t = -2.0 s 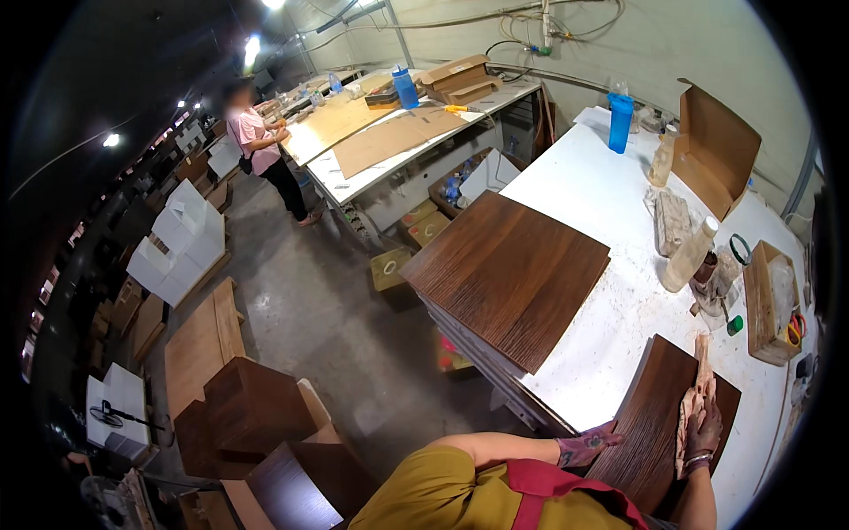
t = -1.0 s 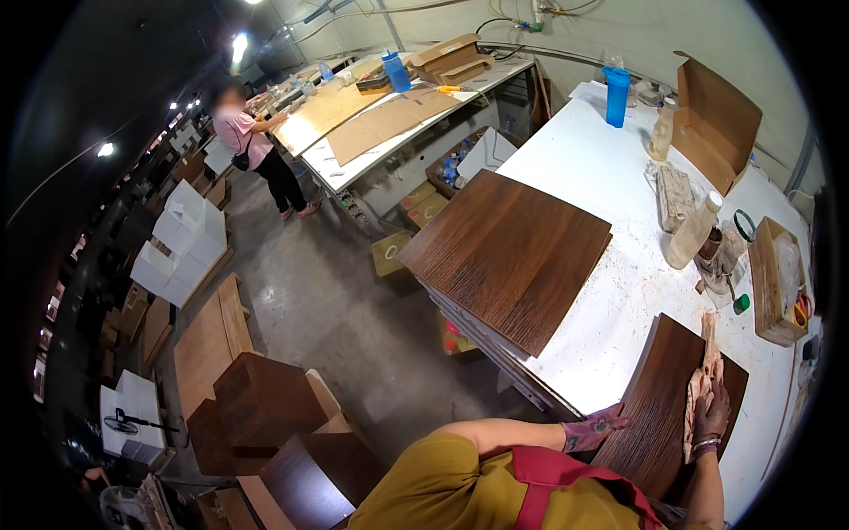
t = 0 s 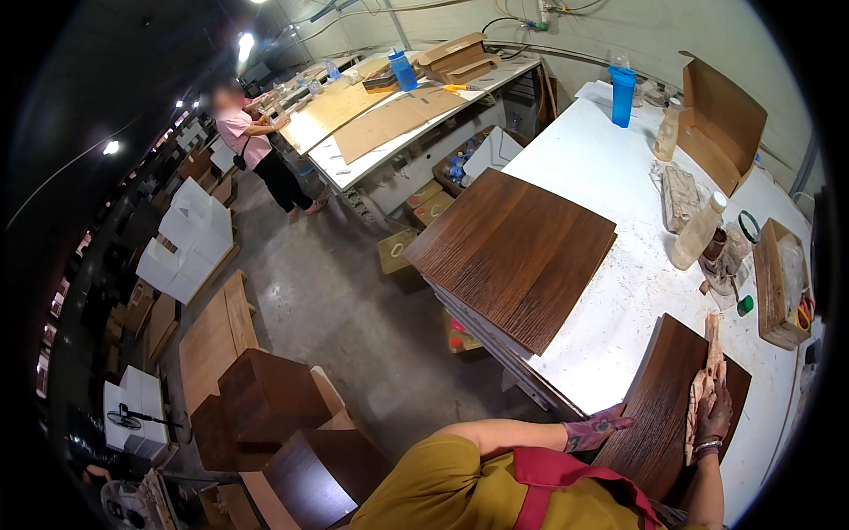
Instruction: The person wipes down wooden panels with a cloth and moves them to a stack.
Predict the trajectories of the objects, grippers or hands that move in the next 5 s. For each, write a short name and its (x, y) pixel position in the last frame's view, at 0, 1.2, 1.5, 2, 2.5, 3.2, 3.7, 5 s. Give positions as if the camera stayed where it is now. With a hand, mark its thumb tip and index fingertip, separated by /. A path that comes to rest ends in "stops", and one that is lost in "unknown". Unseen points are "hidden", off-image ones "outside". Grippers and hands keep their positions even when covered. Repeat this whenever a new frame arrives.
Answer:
peach cloth rag: (706, 382) (705, 383) (705, 384) (700, 389) (638, 371) (662, 388) (675, 386) (627, 432)
dark brown wooden panel: (671, 413) (670, 411) (669, 409) (670, 416) (675, 417) (678, 434) (677, 423) (681, 419)
left hand: (629, 423)/(626, 411) (630, 422)/(625, 412) (631, 422)/(625, 410) (616, 431)/(614, 427) (618, 417)/(622, 407) (616, 440)/(624, 433) (629, 429)/(636, 414) (633, 388)/(650, 404)
right hand: (703, 400)/(719, 382) (704, 400)/(718, 383) (704, 400)/(717, 383) (699, 402)/(709, 388) (645, 389)/(650, 372) (671, 393)/(677, 388) (695, 379)/(697, 381) (637, 447)/(639, 436)

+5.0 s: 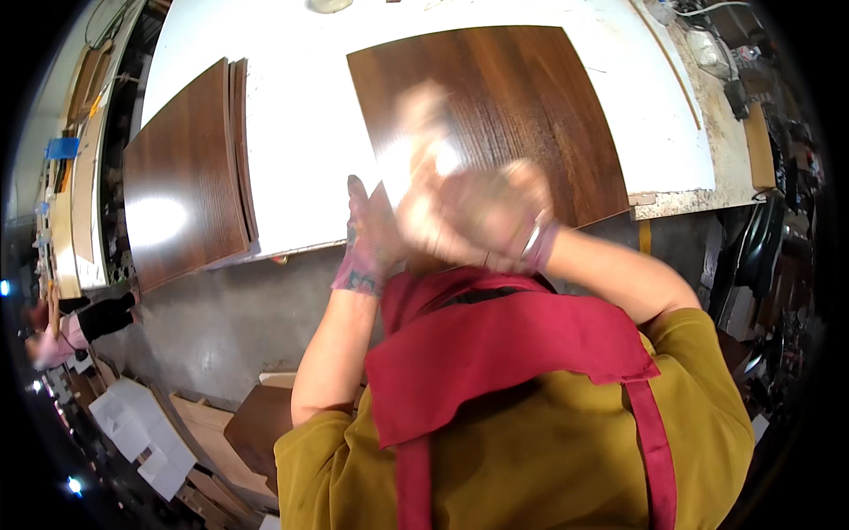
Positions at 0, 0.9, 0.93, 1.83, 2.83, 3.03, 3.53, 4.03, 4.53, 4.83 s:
peach cloth rag: (431, 205) (585, 81) (579, 69) (720, 100) (649, 112) (469, 195) (426, 85) (588, 74) (631, 92) (521, 104)
dark brown wooden panel: (484, 139) (492, 115) (487, 109) (639, 118) (569, 151) (553, 137) (536, 156) (531, 155) (531, 139) (523, 150)
left hand: (361, 176)/(414, 163) (420, 165)/(423, 153) (422, 161)/(422, 149) (700, 178)/(674, 115) (485, 256)/(483, 242) (477, 263)/(480, 242) (497, 263)/(487, 246) (485, 256)/(477, 239) (474, 242)/(460, 226) (487, 240)/(462, 217)
right hand: (462, 209)/(454, 194) (586, 73)/(587, 59) (582, 67)/(583, 54) (704, 48)/(674, 22) (646, 55)/(631, 66) (475, 206)/(467, 176) (432, 85)/(437, 75) (582, 73)/(583, 73) (634, 58)/(635, 54) (526, 98)/(530, 80)

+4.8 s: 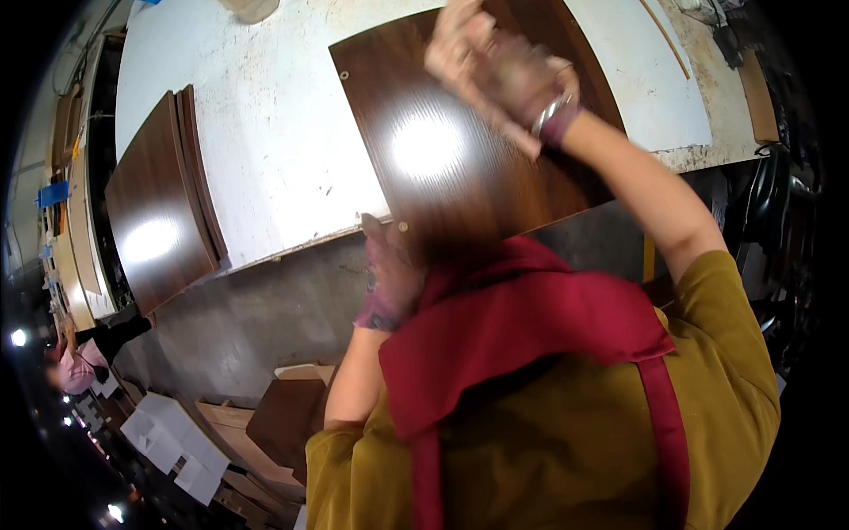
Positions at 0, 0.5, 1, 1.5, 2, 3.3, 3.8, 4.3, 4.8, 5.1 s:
peach cloth rag: (471, 73) (441, 224) (488, 221) (670, 124) (591, 122) (250, 226) (310, 234) (684, 176) (437, 79) (446, 60)
dark brown wooden panel: (471, 126) (484, 119) (500, 120) (474, 110) (457, 104) (436, 7) stops
dark brown wooden panel: (157, 205) (157, 205) (157, 205) (157, 205) (157, 205) (159, 173) (184, 191) (462, 119) (471, 123) (456, 119)
left hand: (440, 230)/(415, 206) (440, 236)/(420, 204) (397, 221)/(410, 208) (336, 208)/(325, 202) (412, 119)/(399, 84) (159, 161)/(156, 158) (158, 258)/(166, 247) (333, 222)/(345, 208) (370, 206)/(372, 181) (384, 210)/(385, 183)
right hand: (474, 65)/(479, 45) (455, 227)/(452, 218) (505, 226)/(504, 209) (682, 110)/(684, 97) (600, 121)/(599, 116) (224, 195)/(229, 190) (266, 213)/(265, 200) (679, 137)/(665, 122) (423, 124)/(414, 105) (444, 83)/(439, 68)

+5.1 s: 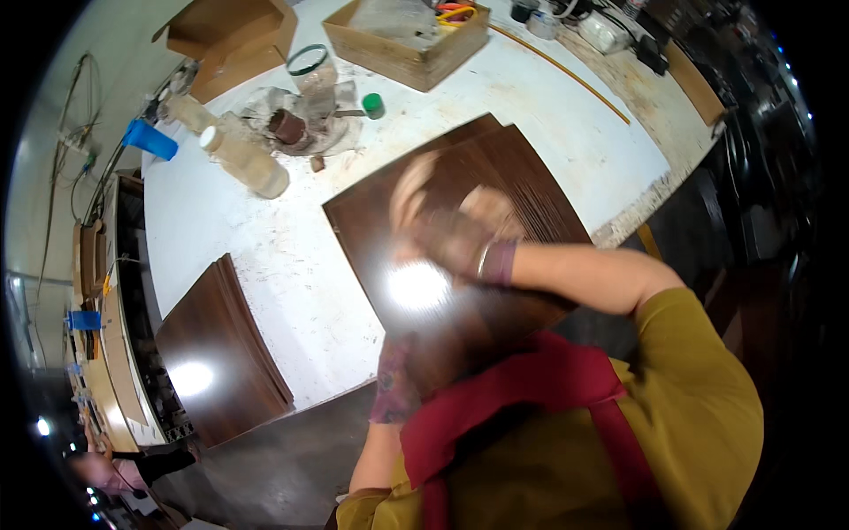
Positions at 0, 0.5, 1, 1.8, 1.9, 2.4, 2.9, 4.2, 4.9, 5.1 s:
peach cloth rag: (438, 212) (360, 225) (544, 133) (484, 142) (480, 179) (523, 162) (492, 134) (595, 213) (521, 277) (445, 361)
dark brown wooden panel: (458, 262) (453, 258) (460, 244) (466, 241) (464, 225) (468, 216) (464, 218) (469, 244) (449, 263) (439, 262)
left hand: (421, 345)/(416, 323) (416, 346)/(415, 331) (411, 354)/(402, 331) (428, 172)/(407, 150) (423, 174)/(404, 154) (428, 173)/(411, 151) (428, 171)/(410, 150) (384, 234)/(382, 202) (390, 239)/(386, 211) (361, 252)/(361, 229)
right hand: (441, 232)/(434, 220) (361, 234)/(364, 228) (519, 120)/(522, 114) (479, 129)/(473, 147) (466, 162)/(476, 159) (513, 146)/(517, 146) (481, 114)/(486, 118) (596, 197)/(595, 175) (517, 298)/(519, 292) (469, 366)/(466, 348)

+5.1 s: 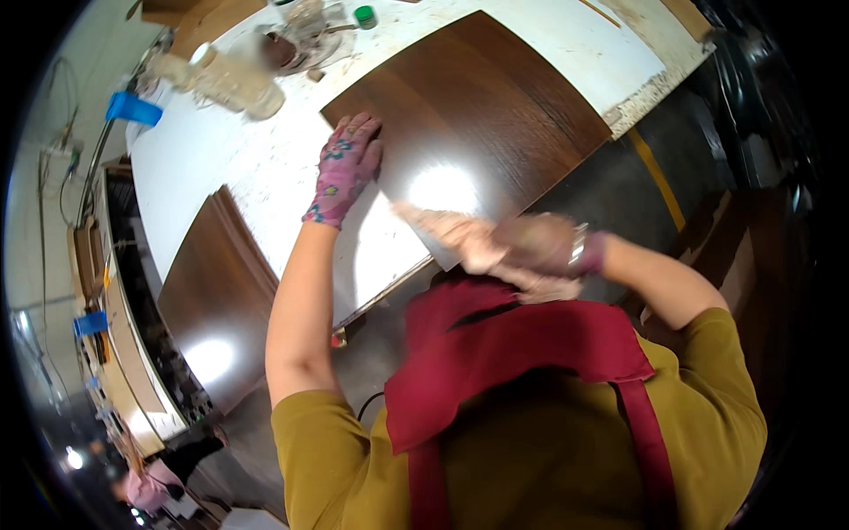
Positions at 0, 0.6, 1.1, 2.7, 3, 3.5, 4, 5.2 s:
peach cloth rag: (480, 248) (575, 103) (567, 100) (428, 97) (399, 140) (613, 57) (557, 134) (645, 132)
dark brown wooden panel: (464, 132) (471, 111) (460, 76) (459, 120) (460, 114) (465, 128) (464, 131) (472, 129)
left hand: (375, 143)/(373, 122) (356, 157)/(364, 155) (338, 64)/(344, 62) (376, 168)/(347, 154) (375, 174)/(351, 156) (367, 163)/(348, 145) (367, 158)/(349, 143) (375, 152)/(357, 137)
right hand: (507, 250)/(500, 232) (555, 59)/(555, 71) (545, 69)/(535, 66) (427, 102)/(424, 95) (388, 129)/(388, 129) (597, 22)/(590, 14) (556, 146)/(546, 134) (642, 112)/(639, 101)

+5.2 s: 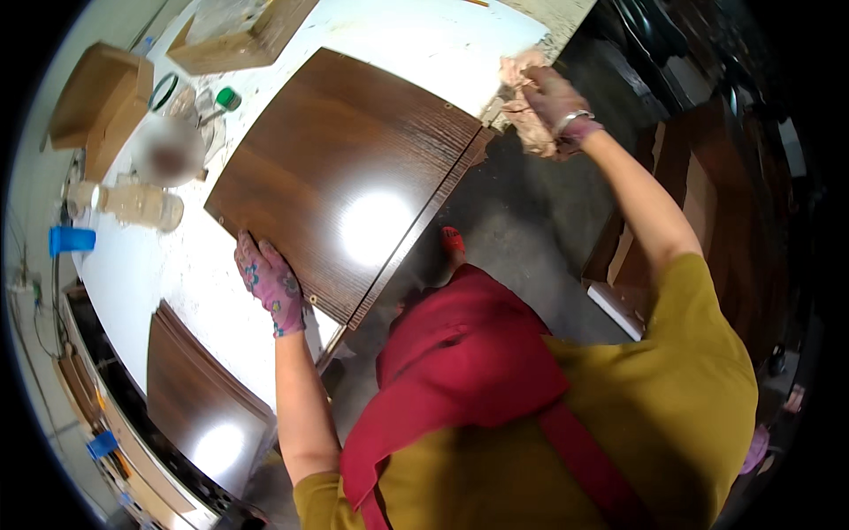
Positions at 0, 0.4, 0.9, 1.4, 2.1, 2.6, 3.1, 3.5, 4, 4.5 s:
peach cloth rag: (525, 106) (329, 302) (354, 274) (506, 251) (531, 152) (366, 96) (371, 53) (280, 283) (286, 380) (276, 361)
dark brown wooden panel: (342, 183) (338, 186) (332, 193) (330, 184) (337, 178) (345, 173) (323, 171) stops
left hand: (263, 243)/(245, 233) (262, 240)/(244, 228) (272, 235)/(247, 225) (264, 183)/(236, 167) (280, 133)/(254, 134) (278, 144)/(254, 141) (327, 123)/(308, 112) (204, 452)/(197, 442) (230, 476)/(238, 485) (212, 468)/(218, 460)
right hand: (514, 86)/(510, 76) (350, 326)/(342, 315) (347, 300)/(350, 292) (486, 243)/(472, 227) (514, 134)/(494, 134) (370, 100)/(366, 89) (364, 11)/(355, 20) (239, 244)/(243, 260) (264, 392)/(263, 379) (238, 360)/(243, 365)

